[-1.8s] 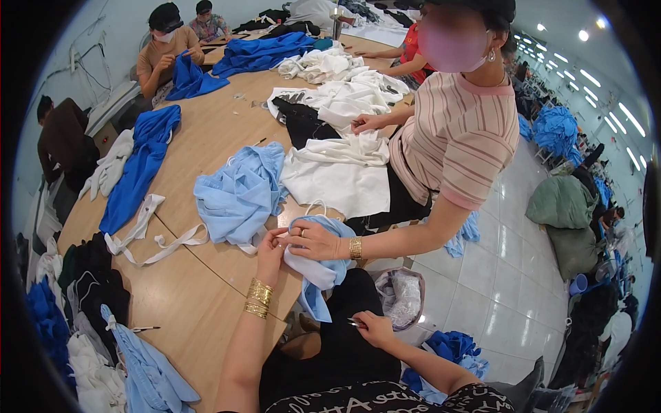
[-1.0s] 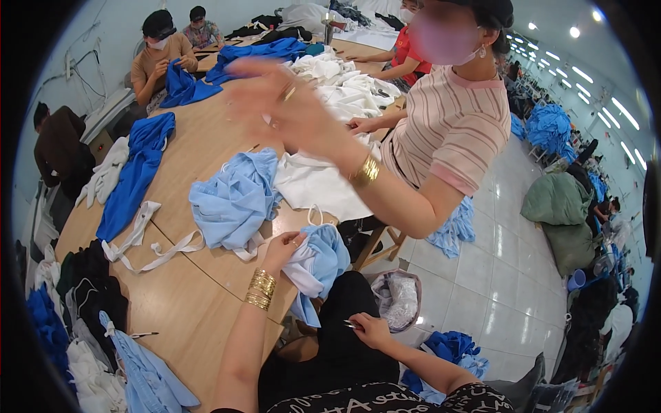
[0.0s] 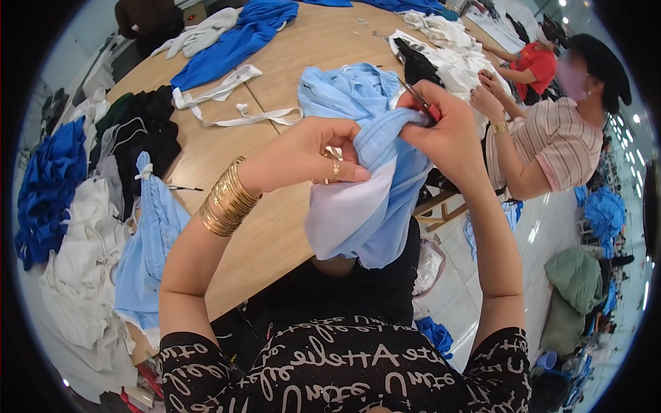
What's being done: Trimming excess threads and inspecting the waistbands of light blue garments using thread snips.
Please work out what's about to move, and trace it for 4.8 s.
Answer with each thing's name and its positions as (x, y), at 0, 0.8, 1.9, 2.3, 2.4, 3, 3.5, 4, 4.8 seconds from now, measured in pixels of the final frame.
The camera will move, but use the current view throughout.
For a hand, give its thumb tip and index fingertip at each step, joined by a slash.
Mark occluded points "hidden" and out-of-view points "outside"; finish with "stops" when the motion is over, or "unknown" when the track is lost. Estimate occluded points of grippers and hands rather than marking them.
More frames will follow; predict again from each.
light blue drawstring shorts: (370, 191) (286, 88) (231, 138) (253, 210) (249, 233) (142, 249) (162, 253) stops
light blue drawstring shorts: (346, 93) (346, 93) (346, 93) (346, 93) (346, 93) (346, 93) (355, 97) (272, 197) (261, 179)
red-handled thread snips: (420, 101) (448, 3) (387, 7) (318, 36) (248, 136) (336, 60) (357, 93) (308, 246) (354, 67)
left hand: (367, 168)/(361, 160) (183, 58)/(195, 44) (153, 151)/(159, 145) (183, 263)/(203, 249) (213, 280)/(210, 252) (80, 226)/(88, 220) (139, 194)/(122, 183) (228, 187)/(220, 179) (188, 133)/(196, 141)
right hand: (399, 126)/(404, 107) (427, 6)/(437, 1) (388, 28)/(379, 21) (322, 62)/(313, 70) (241, 166)/(246, 159) (324, 67)/(320, 83) (340, 95)/(345, 95) (312, 247)/(312, 244) (326, 82)/(327, 84)

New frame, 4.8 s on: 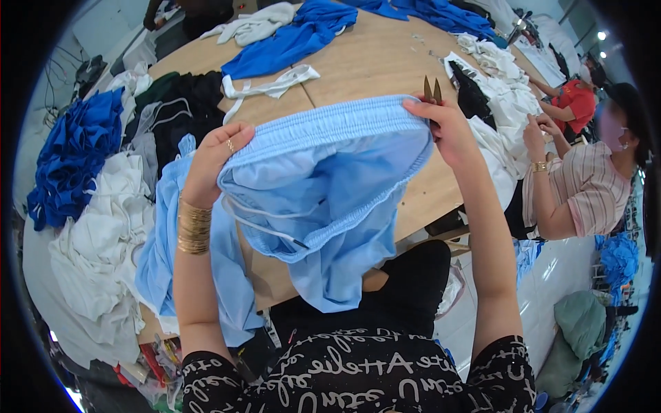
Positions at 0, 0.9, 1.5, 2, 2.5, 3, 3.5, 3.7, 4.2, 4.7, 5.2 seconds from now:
light blue drawstring shorts: (325, 191) (386, 229) (378, 217) (374, 213) (407, 210) (396, 210) (393, 218) (403, 215) (419, 207) (416, 234) (411, 208)
red-handled thread snips: (433, 96) (384, 162) (380, 180) (419, 162) (553, 147) (516, 143) (502, 161) (493, 148) (471, 133) (449, 118) (488, 112)
left hand: (251, 129)/(258, 138) (317, 129)/(326, 112) (315, 133)/(325, 101) (310, 143)/(321, 119) (390, 159)/(385, 132) (383, 153)/(382, 156) (396, 191)/(392, 174) (407, 210)/(411, 182) (357, 180)/(371, 158) (355, 152)/(359, 99) (312, 113)/(330, 111)
right hand: (404, 105)/(402, 107) (369, 159)/(380, 142) (358, 173)/(371, 159) (417, 161)/(415, 156) (528, 129)/(525, 126) (490, 145)/(479, 149) (461, 179)/(460, 171) (456, 156)/(449, 151) (459, 136)/(453, 133) (422, 138)/(422, 135) (474, 114)/(467, 114)

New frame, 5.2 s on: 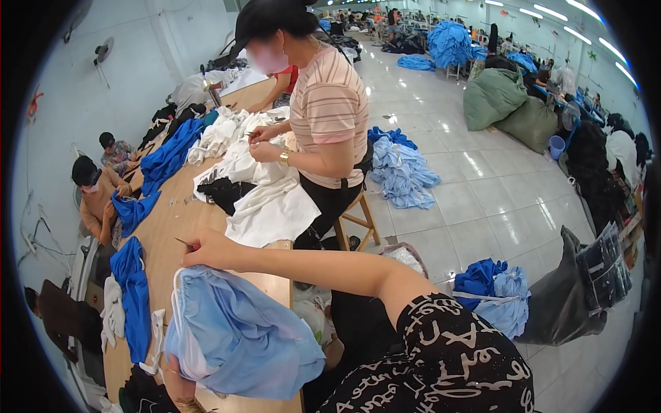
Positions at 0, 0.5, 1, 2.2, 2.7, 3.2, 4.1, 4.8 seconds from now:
light blue drawstring shorts: (240, 336) (243, 341) (243, 352) (245, 361) (252, 364) (251, 364) (261, 358) (271, 354)
red-handled thread snips: (189, 246) (206, 310) (216, 304) (240, 312) (247, 316) (258, 326) (270, 321) (283, 309)
left hand: (168, 354)/(175, 338) (177, 334)/(177, 321) (183, 346)/(181, 332) (197, 345)/(207, 336) (203, 350)/(215, 340) (227, 351)/(221, 338) (237, 354)/(231, 340) (243, 352)/(253, 343)
right hand: (184, 264)/(188, 264) (201, 327)/(209, 320) (213, 321)/(215, 322) (227, 331)/(234, 327) (241, 331)/(243, 327) (249, 349)/(254, 341) (263, 342)/(265, 338) (275, 324)/(277, 323)

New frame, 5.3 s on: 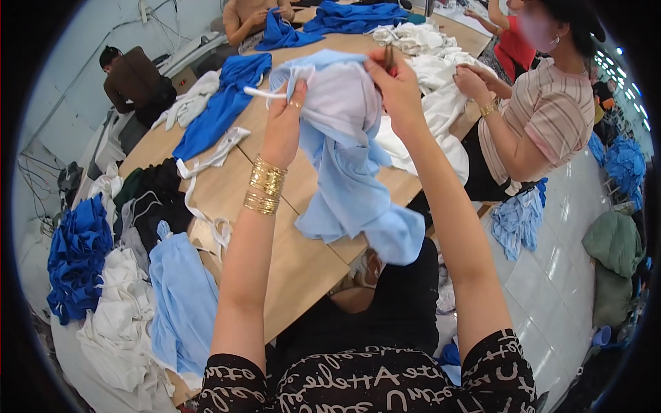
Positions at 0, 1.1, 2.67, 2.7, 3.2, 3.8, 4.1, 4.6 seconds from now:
light blue drawstring shorts: (346, 150) (353, 163) (341, 166) (341, 167) (343, 167) stops
red-handled thread snips: (389, 60) (388, 143) (378, 148) (377, 148) (390, 152) (402, 165) (404, 167) (407, 169)
left hand: (302, 88)/(310, 82) (336, 138)/(348, 138) (315, 157)/(328, 150) (314, 158)/(327, 151) (324, 165)/(332, 158) (333, 168)/(337, 172) (336, 172)/(339, 174) (340, 175)/(344, 175)
right hand: (367, 66)/(366, 62) (376, 140)/(380, 135) (360, 150)/(363, 152) (361, 151)/(363, 152) (375, 158)/(376, 157) (385, 173)/(385, 167) (388, 176)/(388, 173) (391, 178)/(391, 176)

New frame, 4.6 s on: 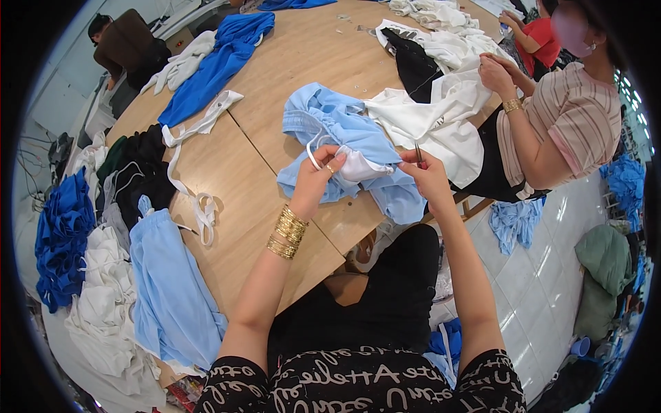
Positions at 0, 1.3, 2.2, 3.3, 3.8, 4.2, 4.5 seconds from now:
light blue drawstring shorts: (349, 151) (349, 152) (354, 155) (360, 253) (283, 206) (293, 222) (285, 220)
red-handled thread snips: (419, 157) (416, 159) (395, 178) (491, 128) (439, 113) (368, 177) (366, 180)
left hand: (343, 156)/(347, 156) (338, 154)/(343, 156) (334, 150)/(335, 149) (320, 235)/(336, 204) (241, 125)/(246, 109) (261, 197)/(259, 184) (294, 222)/(290, 216)
right hand: (401, 165)/(400, 162) (398, 167)/(397, 163) (377, 181)/(379, 177) (458, 147)/(459, 149) (390, 129)/(391, 126) (347, 185)/(353, 181) (347, 190)/(354, 185)

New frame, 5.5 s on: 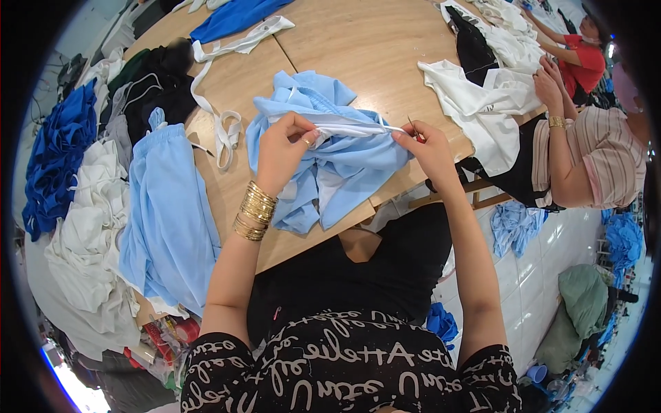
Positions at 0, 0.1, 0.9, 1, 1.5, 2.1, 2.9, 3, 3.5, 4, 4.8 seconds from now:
light blue drawstring shorts: (323, 150) (324, 149) (323, 149) (323, 148) (317, 137) (317, 137) (317, 137) (317, 137) (317, 137) (322, 142) (319, 143)
red-handled thread snips: (416, 132) (416, 131) (415, 133) (416, 132) (428, 144) (398, 122) stops
left hand: (317, 134)/(311, 131) (317, 131)/(311, 130) (317, 133)/(312, 133) (317, 133)/(313, 132) (304, 150)/(305, 138) (346, 197)/(345, 178) (347, 197)/(347, 178) (347, 197)/(347, 178) (344, 196)/(347, 180) (338, 114)/(335, 104) (333, 105)/(329, 107)
right hand: (396, 134)/(401, 137) (396, 133)/(401, 137) (395, 136)/(401, 137) (396, 135)/(400, 135) (410, 145)/(414, 133) (401, 127)/(404, 114) stops

